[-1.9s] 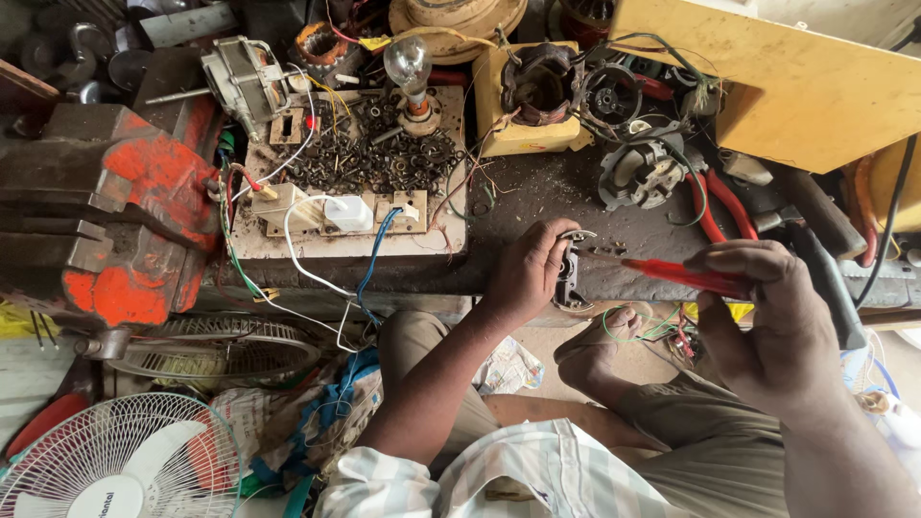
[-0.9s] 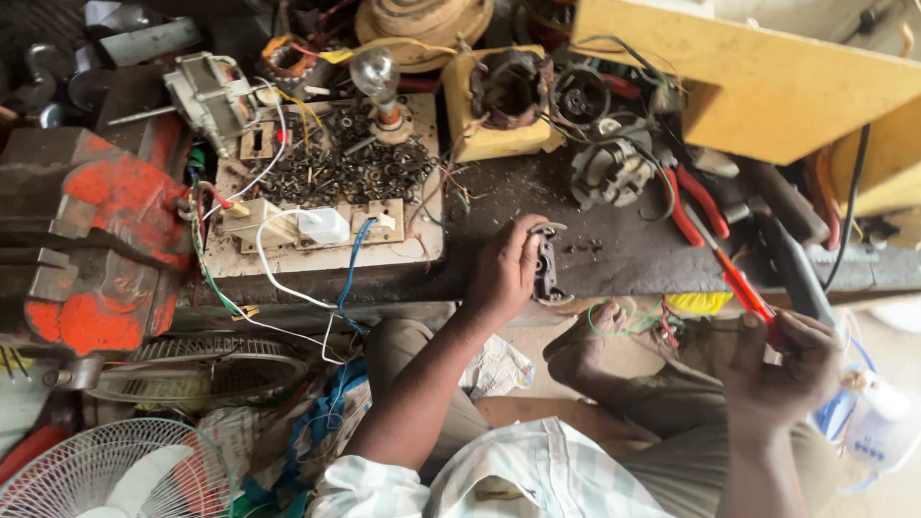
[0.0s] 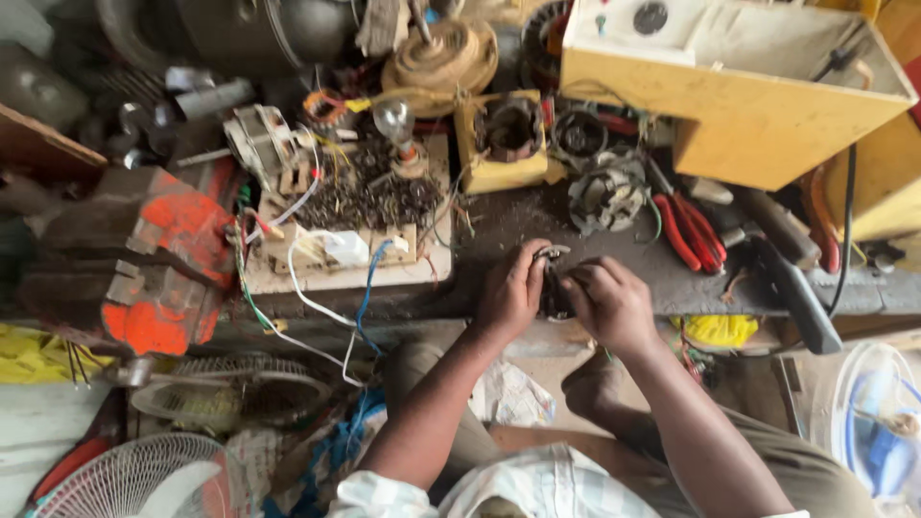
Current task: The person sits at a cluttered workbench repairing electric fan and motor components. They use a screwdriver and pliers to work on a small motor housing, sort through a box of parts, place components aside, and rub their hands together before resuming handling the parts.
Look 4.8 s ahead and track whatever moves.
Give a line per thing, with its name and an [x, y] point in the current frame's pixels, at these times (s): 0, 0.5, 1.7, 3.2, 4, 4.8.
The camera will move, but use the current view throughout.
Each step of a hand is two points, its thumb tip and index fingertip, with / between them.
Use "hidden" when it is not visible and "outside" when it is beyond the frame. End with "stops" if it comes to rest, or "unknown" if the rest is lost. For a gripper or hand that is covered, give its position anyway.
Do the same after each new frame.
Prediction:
metal motor end bracket: [555, 282] [550, 288] [549, 290] [547, 288] [548, 291] [532, 276]
left hand: [541, 261]/[544, 243] [534, 264]/[537, 248] [536, 264]/[540, 249] [533, 263]/[536, 248] [537, 267]/[538, 250] [516, 251]/[515, 238]
right hand: [571, 285]/[578, 277] [549, 278]/[555, 266] [552, 286]/[553, 267] [548, 285]/[547, 269] [552, 285]/[556, 275] [576, 263]/[576, 249]

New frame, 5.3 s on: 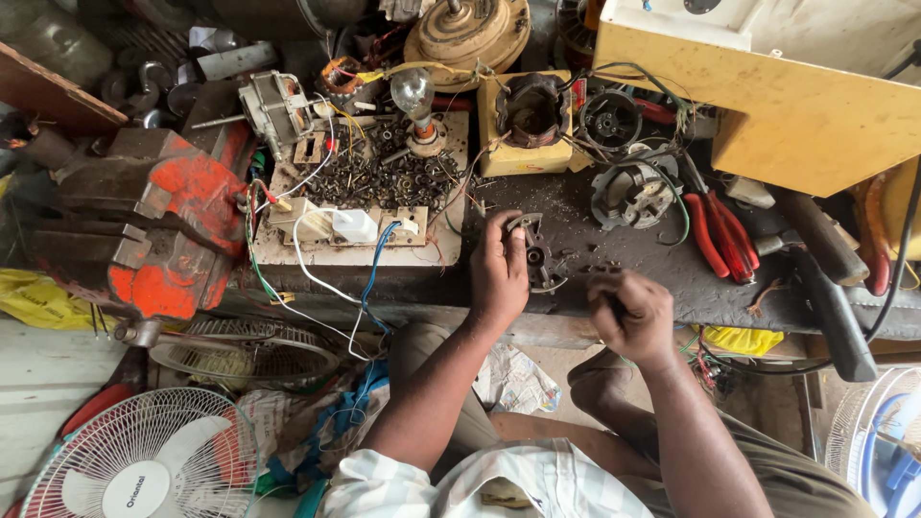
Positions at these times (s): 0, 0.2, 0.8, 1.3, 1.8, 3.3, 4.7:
metal motor end bracket: [537, 253] [539, 253] [561, 249] [565, 254] stops
left hand: [520, 230]/[518, 215] [522, 230]/[521, 215] [530, 252]/[525, 221] [543, 270]/[532, 227] [543, 272]/[531, 229] [541, 270]/[526, 237] [539, 264]/[530, 232]
right hand: [601, 294]/[594, 286] [550, 319]/[577, 295] [588, 274]/[596, 260] [598, 271]/[605, 257] [602, 275]/[610, 260] [603, 284]/[617, 265] [594, 284]/[605, 269]

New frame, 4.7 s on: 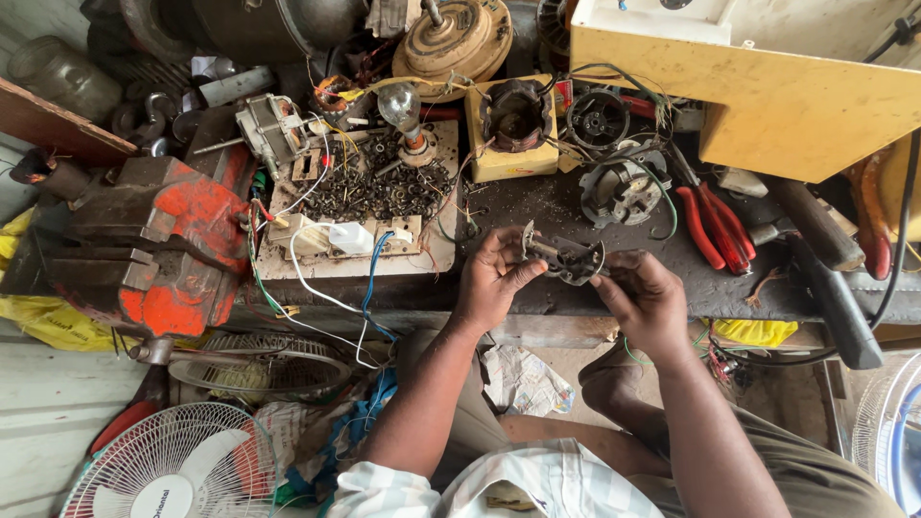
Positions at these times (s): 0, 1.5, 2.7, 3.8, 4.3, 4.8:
metal motor end bracket: [561, 258] [549, 261] [564, 277] [534, 274] [528, 273] [529, 280]
dark brush holder plate: [576, 268] [572, 281] [603, 279] [694, 281] [671, 239] [645, 245]
left hand: [541, 265]/[530, 234] [546, 267]/[532, 238] [560, 290]/[559, 257] [528, 248]/[528, 243] [525, 252]/[524, 242] [520, 251]/[519, 248]
right hand: [597, 283]/[607, 267] [566, 309]/[596, 286] [623, 275]/[640, 256] [695, 289]/[701, 277] [670, 242]/[674, 222] [604, 299]/[603, 284]

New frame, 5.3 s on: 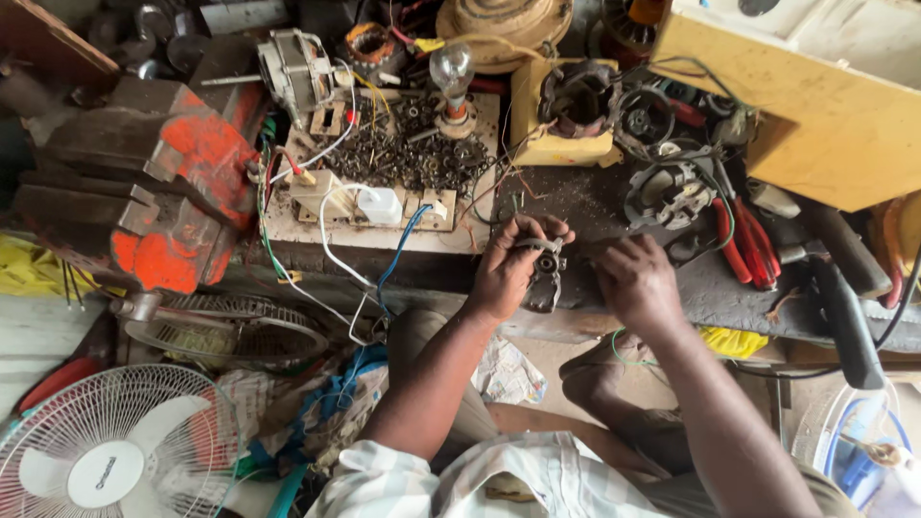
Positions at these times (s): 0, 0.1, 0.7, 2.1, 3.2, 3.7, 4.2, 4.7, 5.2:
metal motor end bracket: [544, 273] [546, 271] [547, 273] [597, 270] [582, 263] [558, 266] [519, 280] [465, 279] [549, 266]
left hand: [541, 243]/[542, 239] [544, 241]/[545, 238] [547, 242]/[548, 240] [599, 291]/[596, 254] [549, 257]/[559, 242] [518, 261]/[526, 249] [477, 279]/[488, 268] [426, 271]/[435, 257] [526, 273]/[515, 233]
right hand: [601, 266]/[590, 253] [617, 254]/[607, 243] [599, 316]/[593, 300] [691, 302]/[707, 280] [701, 267]/[714, 263] [681, 272]/[697, 265] [667, 289]/[685, 282] [636, 296]/[660, 285] [659, 278]/[679, 275]

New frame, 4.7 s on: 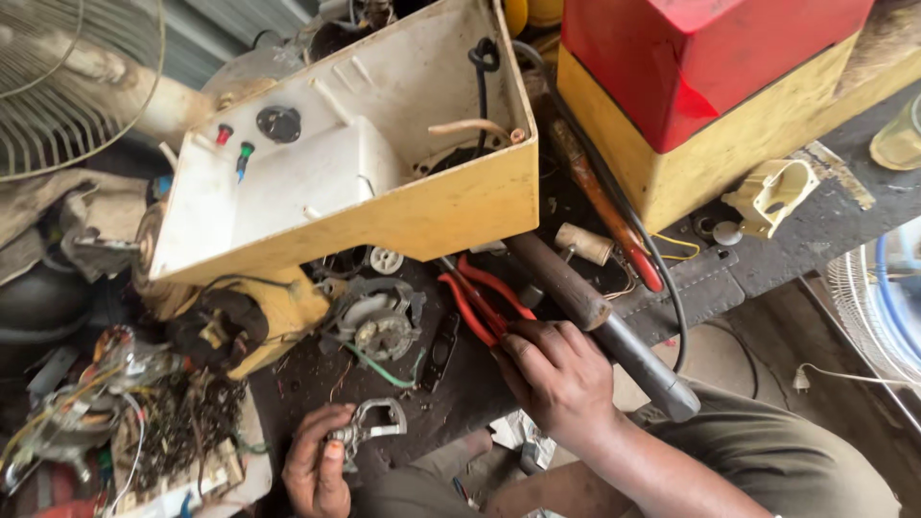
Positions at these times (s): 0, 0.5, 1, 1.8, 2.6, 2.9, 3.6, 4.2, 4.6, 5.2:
metal motor end bracket: [370, 426] [405, 386] [418, 382] [369, 437] stops
large yellow appliance casing: [353, 165] [353, 165] [353, 165] [353, 165] [386, 62] [372, 62] [413, 29] [491, 42] [483, 78] [338, 165]
green-handled screwdriver: hidden hidden hidden hidden hidden hidden hidden [517, 229] [543, 256] hidden
left hand: [334, 444]/[341, 417] [412, 386]/[384, 352] [459, 359]/[422, 328] [435, 360]/[380, 344] [396, 90]/[353, 25] [379, 58]/outside [480, 9]/outside [571, 10]/outside [601, 33]/[609, 16] [496, 420]/[465, 366]
right hand: [503, 353]/[509, 335] [538, 295]/[550, 282] [597, 254]/[611, 245] [562, 268]/[570, 251] [542, 311]/[546, 287] [546, 316]/[550, 291] [464, 90]/[455, 54] [561, 252]/[532, 220] [566, 269]/[545, 242] [592, 198]/[591, 181]

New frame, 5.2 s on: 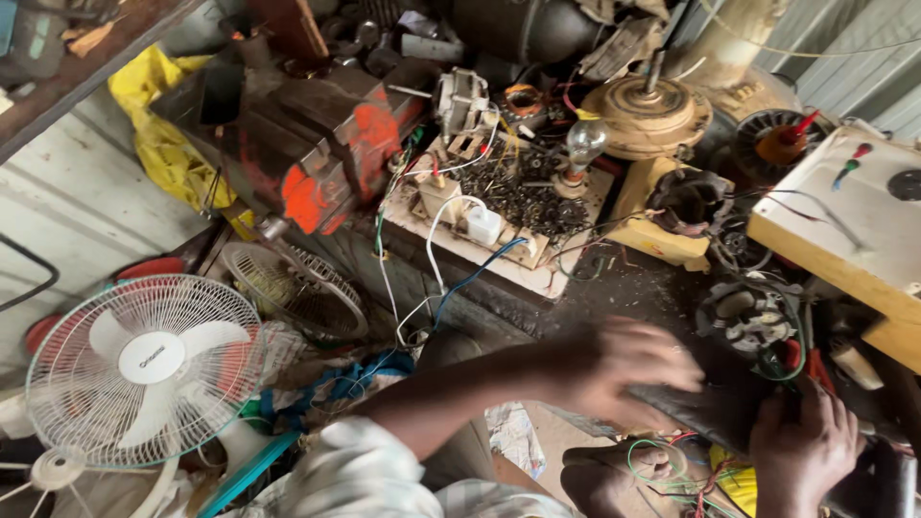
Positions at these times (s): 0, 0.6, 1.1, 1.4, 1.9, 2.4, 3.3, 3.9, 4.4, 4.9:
small copper-wound stator: [522, 105] [522, 105] [522, 105] [522, 105] [522, 105] [522, 105] [522, 105] [530, 172] [558, 177] [687, 52]
left hand: [653, 437]/[690, 390] [572, 440]/[575, 414] [492, 413]/[490, 392] [451, 411]/[447, 390] [461, 429]/[458, 406] [464, 212]/[459, 162] [485, 230]/[480, 153] [487, 207]/[467, 143] [470, 226]/[473, 157] [521, 160]/[518, 155]
right hand: [782, 400]/[798, 393] [817, 391]/[829, 380] [806, 370]/[823, 362] [786, 370]/[797, 357] [765, 363]/[775, 349] [720, 384]/[730, 373] [725, 285]/[736, 266] [533, 187]/[512, 163] [574, 220]/[559, 194] [682, 199]/[684, 161]

